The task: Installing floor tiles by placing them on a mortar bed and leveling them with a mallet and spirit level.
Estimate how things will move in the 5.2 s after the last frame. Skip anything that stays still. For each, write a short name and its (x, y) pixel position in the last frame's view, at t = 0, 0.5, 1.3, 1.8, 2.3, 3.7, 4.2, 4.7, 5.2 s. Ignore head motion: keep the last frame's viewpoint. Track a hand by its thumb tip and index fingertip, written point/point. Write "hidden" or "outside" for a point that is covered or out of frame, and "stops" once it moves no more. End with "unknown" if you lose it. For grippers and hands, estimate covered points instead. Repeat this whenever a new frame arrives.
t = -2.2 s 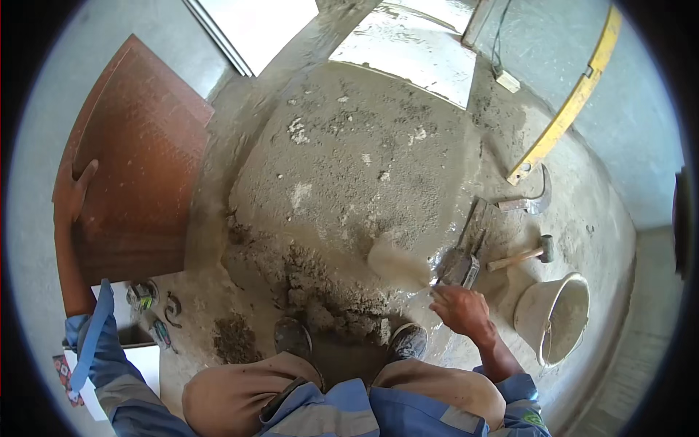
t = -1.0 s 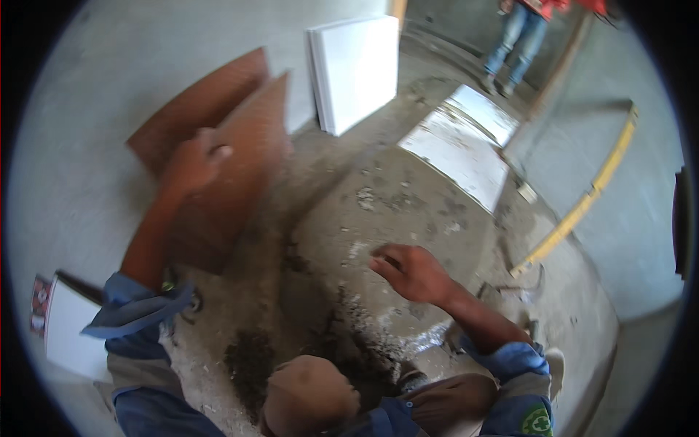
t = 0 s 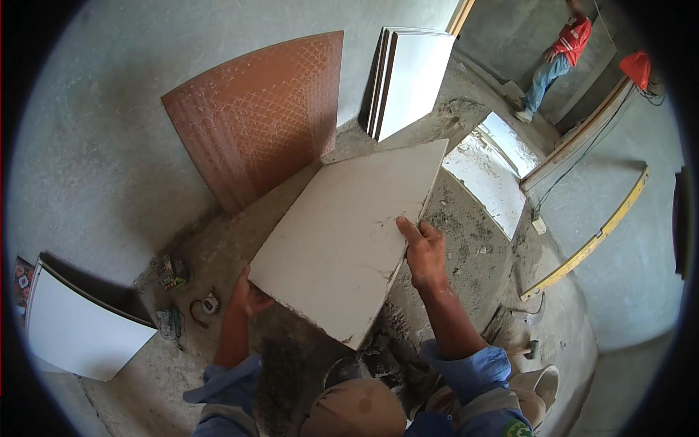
large white floor tile with brown back: (341, 235) (361, 240) (446, 235) (437, 251) (432, 242) stops
left hand: (250, 266)/(265, 283) (251, 266)/(252, 263) (354, 226)/(361, 225) (363, 231)/(365, 234) (357, 220)/(358, 224) (357, 218)/(360, 221) stops
right hand: (401, 217)/(410, 246) (413, 238)/(417, 256) (497, 283)/(483, 300) (483, 291)/(473, 308) (479, 277)/(470, 296) (481, 275)/(470, 293) (482, 278)/(474, 295) (477, 280)/(474, 294) (479, 276)/(478, 284)

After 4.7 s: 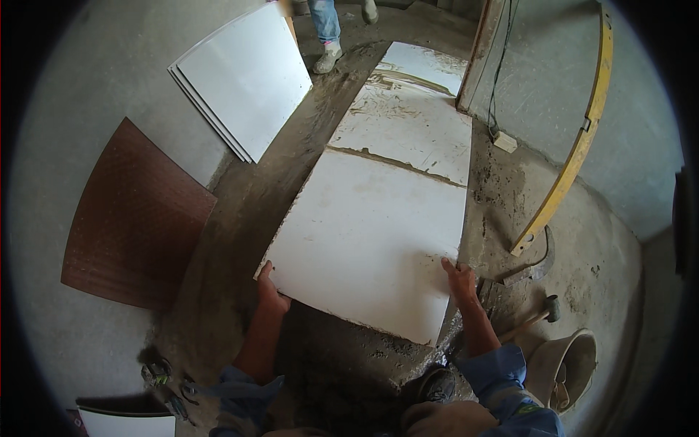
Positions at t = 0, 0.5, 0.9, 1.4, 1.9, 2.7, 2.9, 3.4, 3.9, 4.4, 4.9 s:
rubber mallet with wooden handle: (537, 317) (537, 317) (537, 317) (537, 317) (537, 317) (552, 309) (568, 261) (441, 222) (424, 203) (404, 192) (416, 172)
left hand: (267, 260)/(280, 257) (261, 260)/(276, 254) (261, 258)/(275, 252) (261, 258)/(275, 253) (281, 259)/(257, 245) (399, 255)/(377, 220) (400, 254)/(376, 220) (402, 255)/(374, 220) (403, 257)/(368, 219) (404, 257)/(369, 218) (397, 258)/(368, 217)
right hand: (442, 261)/(448, 277) (438, 260)/(449, 262) (438, 259)/(452, 259) (441, 260)/(454, 261) (486, 274)/(492, 269) (536, 328)/(529, 333) (544, 287)/(545, 287) (436, 259)/(444, 247) (425, 249)/(435, 239) (414, 241)/(424, 226) (409, 227)/(419, 210)

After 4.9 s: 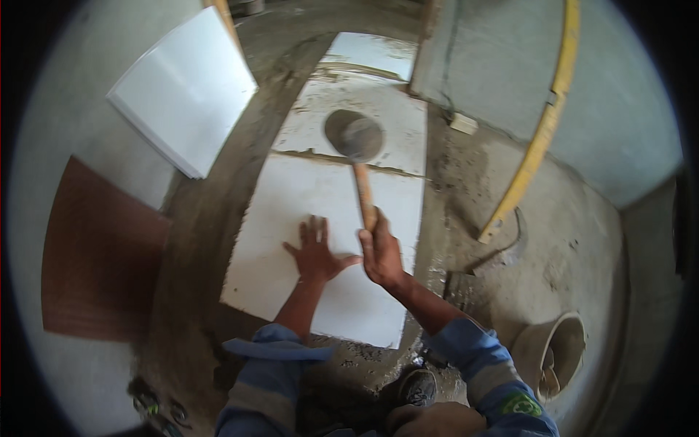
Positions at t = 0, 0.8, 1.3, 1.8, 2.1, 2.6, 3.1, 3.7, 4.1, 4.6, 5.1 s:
rubber mallet with wooden handle: (360, 172) (338, 188) (336, 167) (336, 171) (336, 164) (331, 171) (340, 175) (410, 179) (405, 189) (392, 182) (402, 189)
left hand: (358, 261)/(322, 220) (360, 262)/(325, 216) (362, 258)/(327, 211) (361, 259)/(326, 211) (361, 259)/(326, 211) (356, 259)/(322, 210) (357, 261)/(323, 210) (363, 257)/(339, 207) unknown
right hand: (361, 231)/(372, 210) (363, 231)/(371, 214) (363, 220)/(370, 205) (363, 220)/(370, 209) (359, 217)/(367, 206) (356, 222)/(365, 217) (362, 225)/(370, 219) (418, 238)/(428, 224) (418, 238)/(425, 226) (408, 233)/(413, 220) (413, 241)/(422, 227)

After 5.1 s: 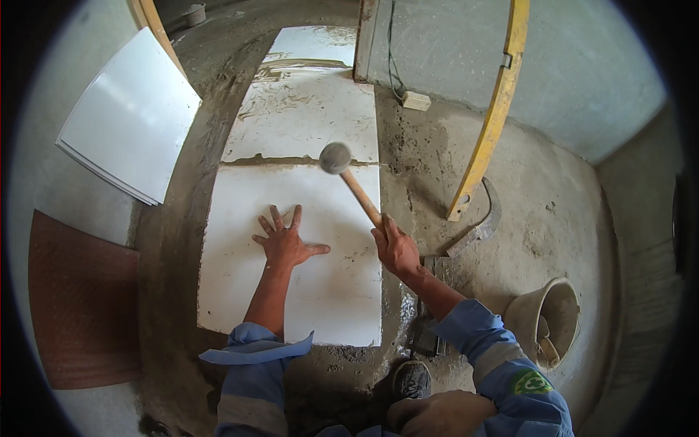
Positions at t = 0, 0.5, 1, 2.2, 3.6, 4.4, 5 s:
rubber mallet with wooden handle: (351, 181) (339, 189) (288, 175) (284, 184) (312, 266) (289, 229) (270, 202)
right hand: (374, 232)/(382, 215) (370, 233)/(378, 216) (323, 211)/(329, 195) (318, 218)/(326, 206) (346, 299)/(347, 278) (324, 265)/(325, 244) (301, 254)/(299, 233)

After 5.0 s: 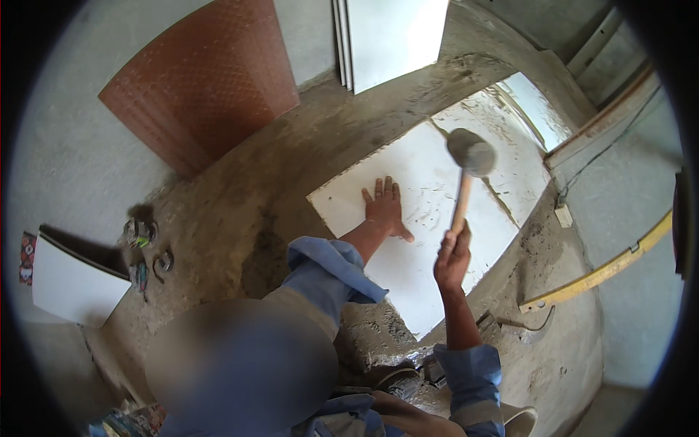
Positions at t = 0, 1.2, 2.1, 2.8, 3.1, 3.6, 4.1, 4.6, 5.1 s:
rubber mallet with wooden handle: (465, 184) (474, 253) (479, 259) (499, 251) (498, 245) (505, 251) (499, 250) (506, 229) (487, 233)
left hand: (409, 243)/(395, 182) (405, 247)/(417, 189) (433, 247)/(416, 185) (432, 247)/(432, 194) (433, 248)/(433, 195) (445, 248)/(434, 194) (440, 246)/(429, 191) (445, 248)/(437, 195) unknown
right hand: (450, 233)/(458, 220) (461, 299)/(474, 292) (464, 303)/(474, 298) (481, 293)/(492, 290) (480, 293)/(490, 288) (479, 295)/(488, 292) (479, 295)/(487, 291) (488, 278)/(499, 271) (474, 279)/(485, 272)

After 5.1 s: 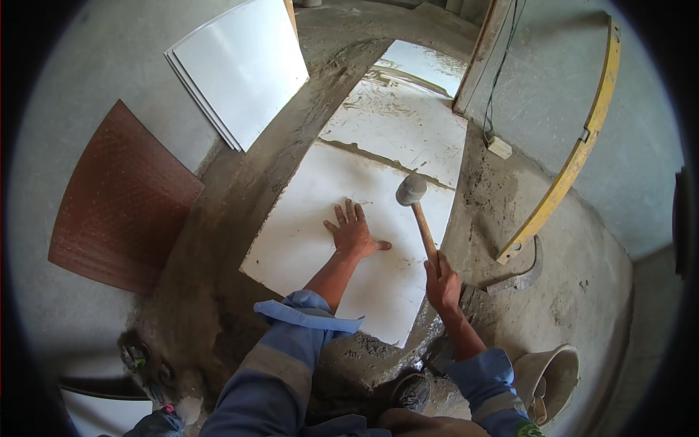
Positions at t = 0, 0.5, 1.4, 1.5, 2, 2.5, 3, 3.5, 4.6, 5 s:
rubber mallet with wooden handle: (419, 214) (409, 231) (384, 210) (390, 208) (412, 209) (404, 221) (413, 226) (369, 230) (382, 233) (385, 222)
right hand: (429, 264)/(439, 250) (421, 280)/(429, 270) (399, 253)/(407, 243) (403, 257)/(410, 251) (418, 258)/(428, 248) (412, 270)/(422, 261) (418, 290)/(423, 275) (392, 275)/(400, 262) (402, 281)/(410, 267) (398, 272)/(407, 257)

